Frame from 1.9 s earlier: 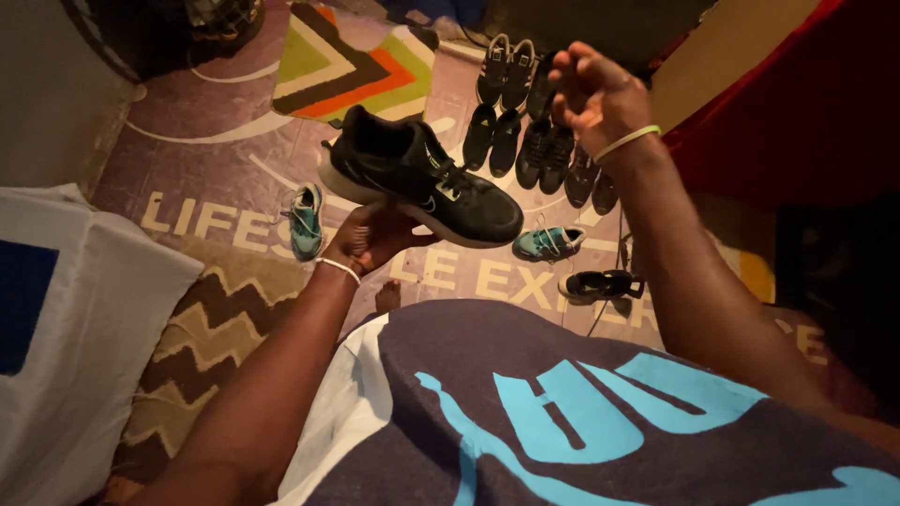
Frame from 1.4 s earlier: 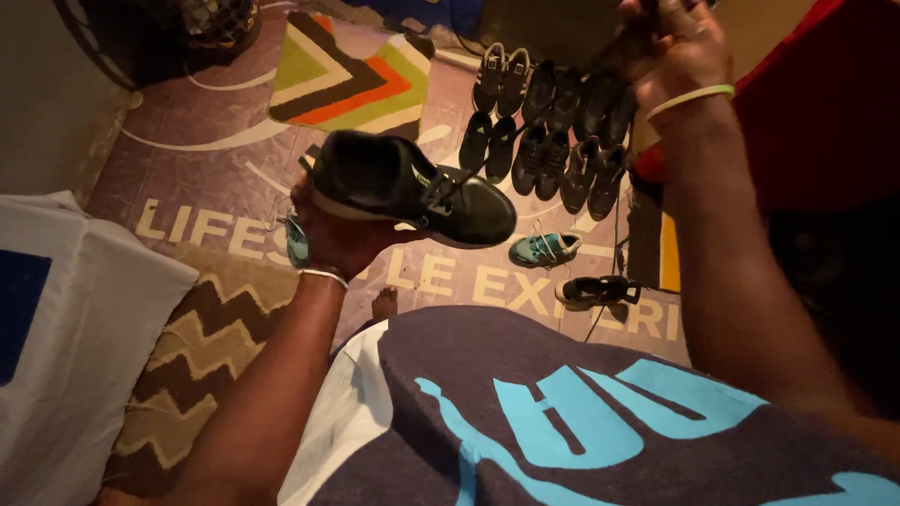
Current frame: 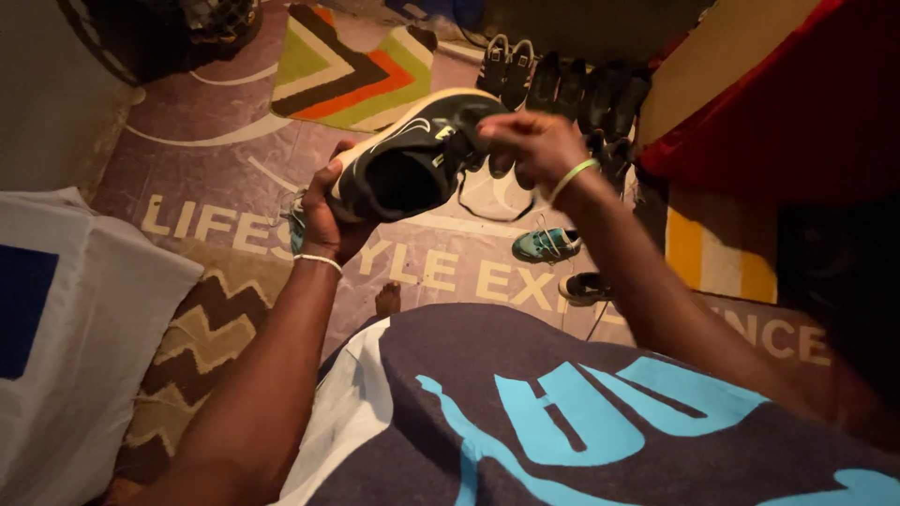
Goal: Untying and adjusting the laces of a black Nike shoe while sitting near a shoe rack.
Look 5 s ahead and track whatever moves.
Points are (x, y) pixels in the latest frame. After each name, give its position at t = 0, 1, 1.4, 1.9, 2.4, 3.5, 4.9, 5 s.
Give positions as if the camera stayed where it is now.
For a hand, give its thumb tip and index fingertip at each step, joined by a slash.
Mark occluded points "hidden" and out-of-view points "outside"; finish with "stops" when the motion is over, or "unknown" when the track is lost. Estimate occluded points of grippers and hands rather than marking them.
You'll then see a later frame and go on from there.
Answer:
black Nike sneaker: (415, 157) (432, 145) (437, 152) (434, 193) (426, 237) (445, 252) stops
left hand: (335, 162)/(352, 141) (354, 160)/(363, 126) (363, 164)/(372, 130) (376, 196)/(386, 165) (372, 213)/(389, 195) (379, 206)/(407, 221) stops
right hand: (489, 132)/(484, 129) (466, 141)/(460, 136) (477, 146)/(485, 142) (470, 185)/(466, 185) (517, 135)/(511, 149) (654, 122)/(641, 129) (714, 68)/(708, 66) (703, 73)/(699, 71)

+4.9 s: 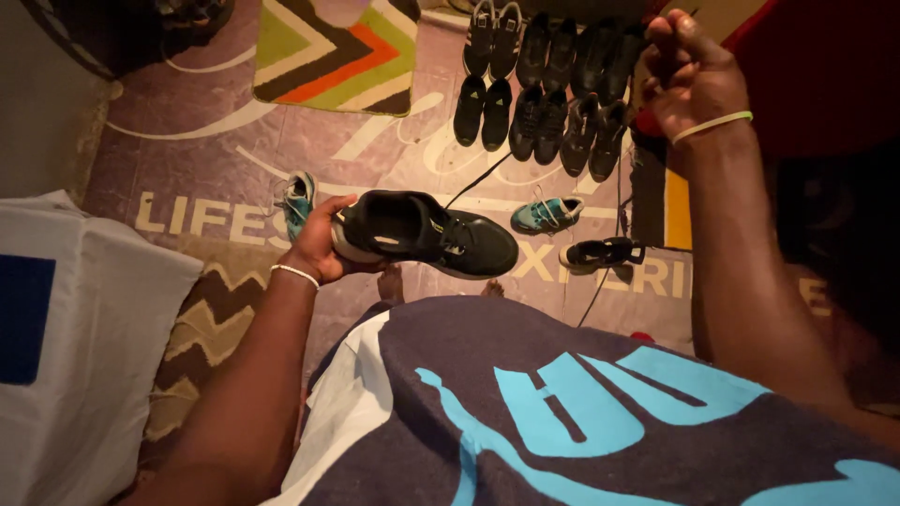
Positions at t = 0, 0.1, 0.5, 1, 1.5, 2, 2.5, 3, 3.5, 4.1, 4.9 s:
black Nike sneaker: (426, 235) (429, 233) (441, 213) (435, 190) (431, 197) (422, 196) (422, 209) (408, 210) (415, 210) (408, 193) (421, 158)
left hand: (353, 195)/(384, 207) (355, 196)/(387, 206) (355, 193)/(394, 199) (338, 181)/(382, 176) (339, 171)/(391, 177) (303, 164)/(385, 178) (284, 186)/(375, 195) (275, 190)/(360, 198) (290, 187)/(370, 196) (310, 157)/(366, 159) (340, 162)/(352, 135)
right hand: (684, 17)/(678, 16) (672, 23)/(669, 22) (519, 102)/(493, 121) (491, 137)/(483, 125) (448, 188)/(452, 156) (445, 175)/(448, 166) (564, 28)/(557, 26) outside (622, 43)/(626, 6) (448, 166)/(444, 159) (450, 172)/(447, 168)

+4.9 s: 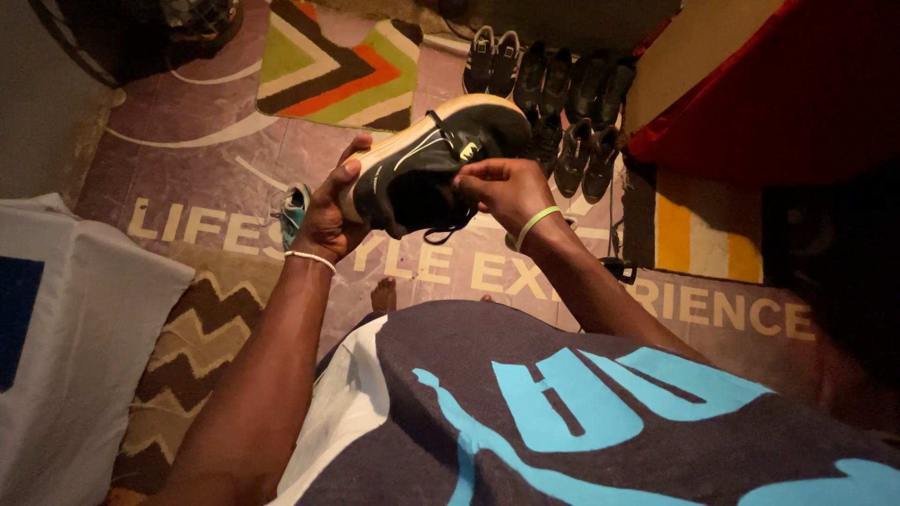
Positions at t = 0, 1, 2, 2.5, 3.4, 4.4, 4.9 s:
black Nike sneaker: (433, 164) (437, 164) (438, 160) (440, 166) (439, 207) (472, 219) (454, 216)
left hand: (355, 164)/(367, 139) (359, 167)/(371, 141) (361, 164)/(372, 139) (362, 166)/(375, 139) (388, 172)/(407, 163) (398, 187)/(429, 201) (397, 180)/(428, 172)
right hand: (460, 180)/(458, 176) (466, 182)/(461, 179) (461, 176)/(461, 177) (460, 178)/(460, 175) (484, 161)/(479, 163) (512, 129)/(508, 137) (482, 179)/(490, 181)

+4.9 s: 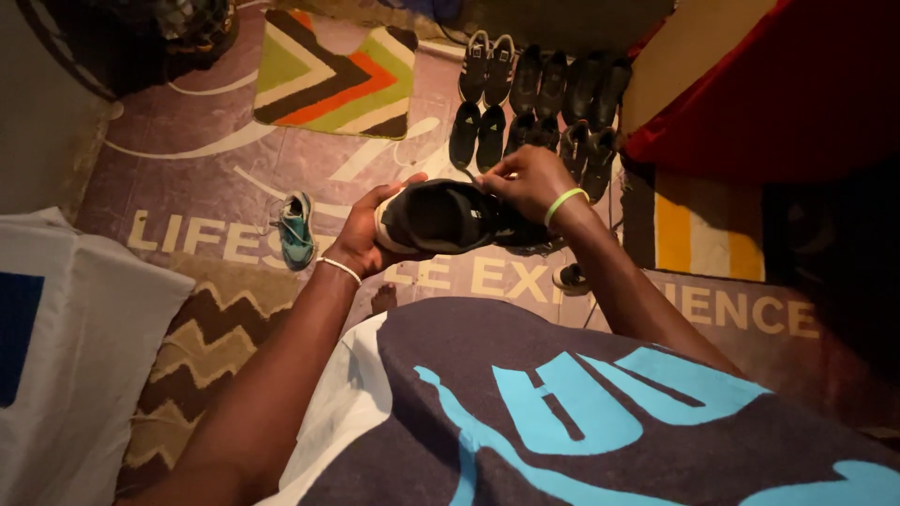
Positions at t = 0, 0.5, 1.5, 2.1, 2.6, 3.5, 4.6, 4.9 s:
black Nike sneaker: (453, 218) (462, 210) (415, 210) (407, 202) (418, 189) (438, 202) (422, 187) (420, 173)
left hand: (395, 183)/(426, 174) (387, 186)/(413, 177) (349, 199)/(377, 200) (339, 196)/(371, 196) (355, 175)/(390, 176) (375, 172)/(402, 180) (364, 170)/(400, 175) (357, 162)/(392, 162)
right hand: (480, 181)/(488, 182) (544, 100)/(545, 95) (658, 40)/(662, 30) (551, 130)/(544, 119) (478, 158)/(475, 150) (479, 201)/(467, 195) (465, 208)/(456, 190) (463, 188)/(455, 171)

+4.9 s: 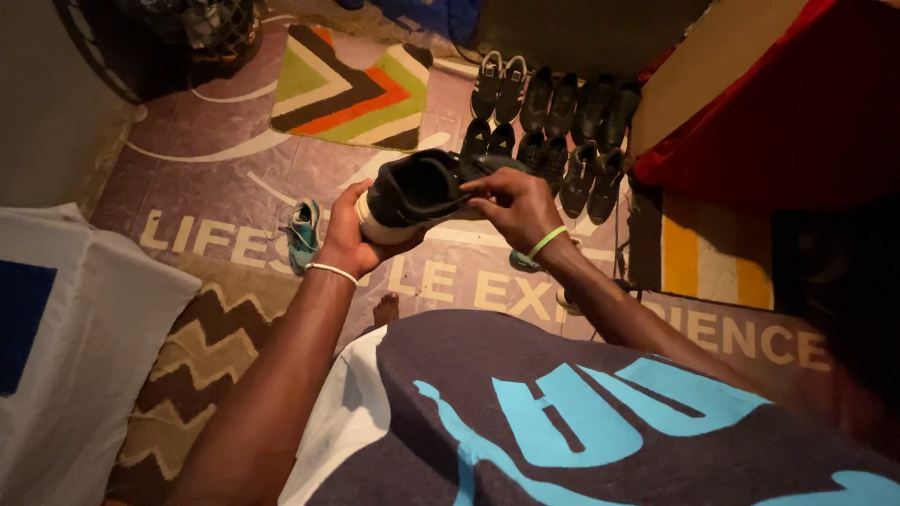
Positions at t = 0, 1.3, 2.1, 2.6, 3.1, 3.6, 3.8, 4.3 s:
black Nike sneaker: (429, 193) (357, 144) (404, 162) (423, 159) (423, 173) (418, 158) (421, 149) (432, 163)
left hand: (369, 181)/(403, 182) (280, 171)/(293, 145) (333, 181)/(344, 154) (357, 189)/(363, 157) (359, 188)/(394, 176) (383, 200)/(406, 164) (402, 217)/(415, 188) (436, 230)/(440, 192)
right hand: (470, 208)/(463, 191) (527, 263)/(526, 274) (466, 200)/(484, 189) (451, 188)/(474, 187) (467, 189)/(466, 201) (446, 169)/(452, 180) (452, 193)/(440, 182) (451, 234)/(463, 217)

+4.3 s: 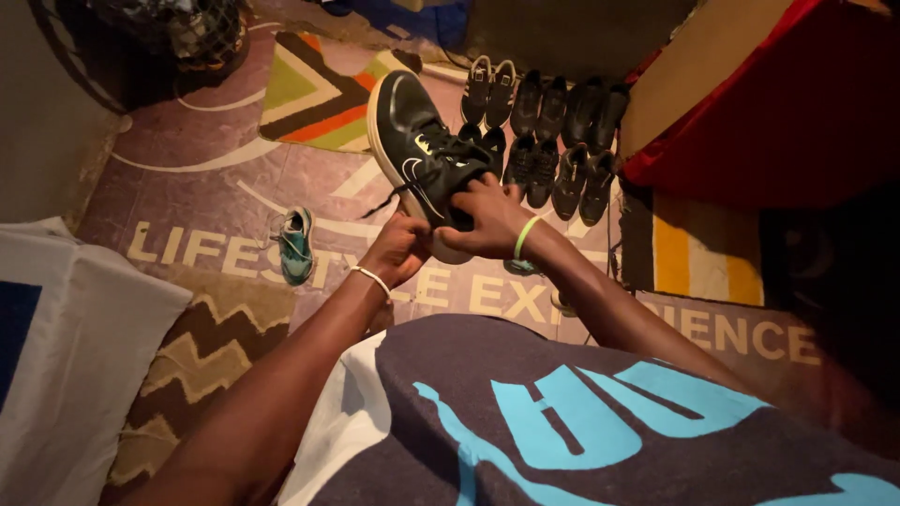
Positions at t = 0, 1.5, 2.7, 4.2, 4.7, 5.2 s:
black Nike sneaker: (426, 162) (418, 171) (422, 179) (471, 257) (476, 243) (495, 246)
left hand: (431, 229)/(435, 191) (430, 230)/(430, 195) (436, 236)/(433, 198) (433, 247)/(471, 255) (435, 234)/(470, 246) (448, 230)/(489, 267)
right hand: (447, 233)/(459, 215) (472, 192)/(471, 170) (484, 203)/(484, 193) (513, 203)/(515, 197) (522, 204)/(523, 197) (537, 201)/(534, 195)

